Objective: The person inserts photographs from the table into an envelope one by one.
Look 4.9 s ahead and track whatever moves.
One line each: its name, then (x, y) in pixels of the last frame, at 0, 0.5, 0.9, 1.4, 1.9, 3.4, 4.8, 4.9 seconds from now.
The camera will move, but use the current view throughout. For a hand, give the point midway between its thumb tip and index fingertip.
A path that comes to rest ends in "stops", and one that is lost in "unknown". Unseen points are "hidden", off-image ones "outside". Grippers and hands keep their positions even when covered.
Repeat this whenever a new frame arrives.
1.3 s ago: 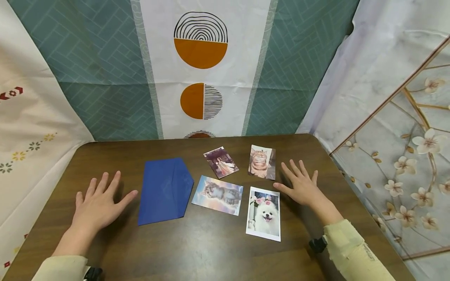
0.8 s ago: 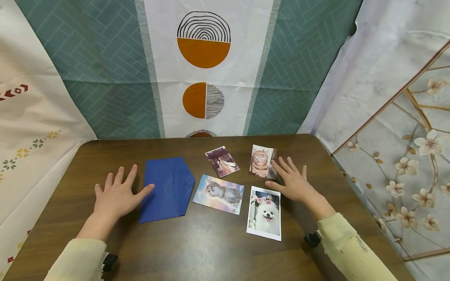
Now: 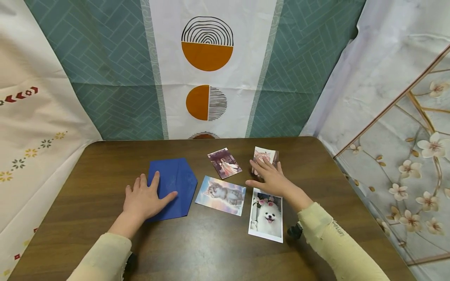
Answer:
left hand: (163, 183) (167, 187) (166, 189) (165, 189) (161, 190) (153, 189) stops
right hand: (248, 172) (234, 178) (227, 188) (225, 199) (224, 204) (219, 193) stops

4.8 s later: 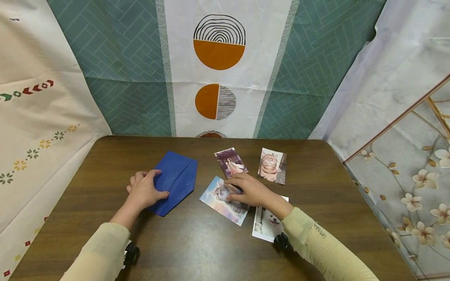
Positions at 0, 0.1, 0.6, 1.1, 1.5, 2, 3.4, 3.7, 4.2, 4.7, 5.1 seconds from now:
blue envelope: (172, 182) (172, 182) (173, 180) (172, 179) (172, 180) (171, 178) (166, 173) (165, 173) (165, 173) (167, 174) (170, 171)
left hand: (162, 183) (162, 183) (162, 181) (161, 181) (162, 181) (162, 179) (161, 173) (161, 173) (162, 174) (166, 173) (169, 171)
right hand: (223, 191) (224, 191) (225, 191) (225, 191) (224, 189) (220, 179) (213, 177) (213, 178) (212, 179) (213, 178) (215, 170)

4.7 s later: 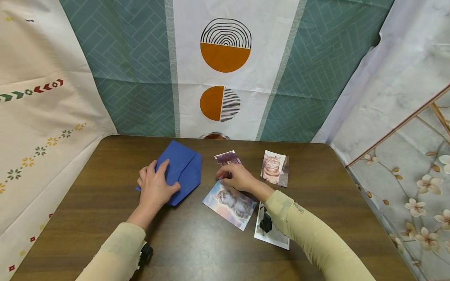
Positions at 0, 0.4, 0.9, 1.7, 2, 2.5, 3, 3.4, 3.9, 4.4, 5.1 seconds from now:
blue envelope: (171, 173) (174, 171) (175, 171) (178, 169) (178, 169) (177, 169) (177, 168) (178, 168) (180, 167) stops
gray kitten photo: (230, 204) (228, 199) (220, 190) (214, 182) (211, 178) (208, 174) (203, 170) (198, 168) (197, 167) (196, 166) (196, 163)
left hand: (170, 172) (173, 171) (174, 170) (177, 168) (177, 169) (176, 170) (176, 169) (177, 169) (179, 168) stops
right hand: (216, 179) (219, 171) (221, 162) (217, 158) (217, 155) (215, 152) (214, 150) (211, 148) (206, 148) (203, 147) (200, 146)

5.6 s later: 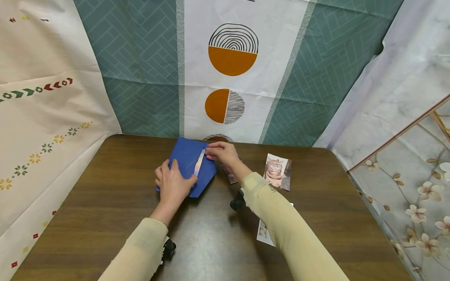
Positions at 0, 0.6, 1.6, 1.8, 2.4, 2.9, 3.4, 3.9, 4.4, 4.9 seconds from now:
purple photo of a woman in a dress: (232, 176) (232, 176) (232, 176) (232, 176) (232, 176) (243, 167) stops
right hand: (205, 148) (206, 147) (227, 142) (232, 143) (234, 151) (233, 153) stops

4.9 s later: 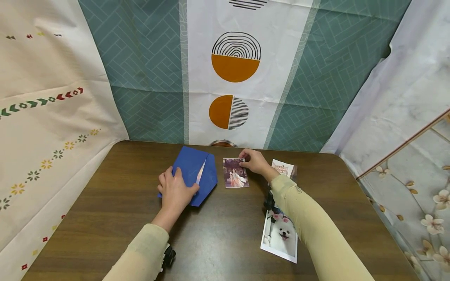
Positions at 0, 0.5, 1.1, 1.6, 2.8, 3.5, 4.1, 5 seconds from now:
purple photo of a woman in a dress: (236, 173) (229, 171) (233, 165) (221, 175) (211, 171) stops
left hand: (185, 177) (186, 176) (186, 175) (188, 175) (191, 173) stops
right hand: (238, 162) (235, 157) (239, 151) (225, 159) (216, 157) stops

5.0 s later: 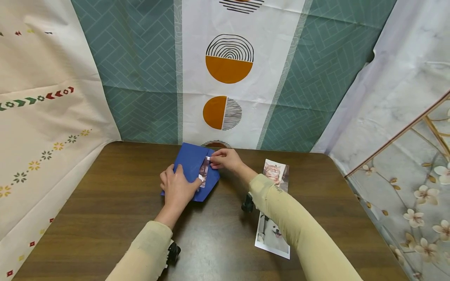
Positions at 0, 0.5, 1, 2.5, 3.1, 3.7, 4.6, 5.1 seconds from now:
right hand: (208, 158) (207, 157) (207, 158) (208, 155) (218, 151) (246, 148) (282, 158) (285, 161)

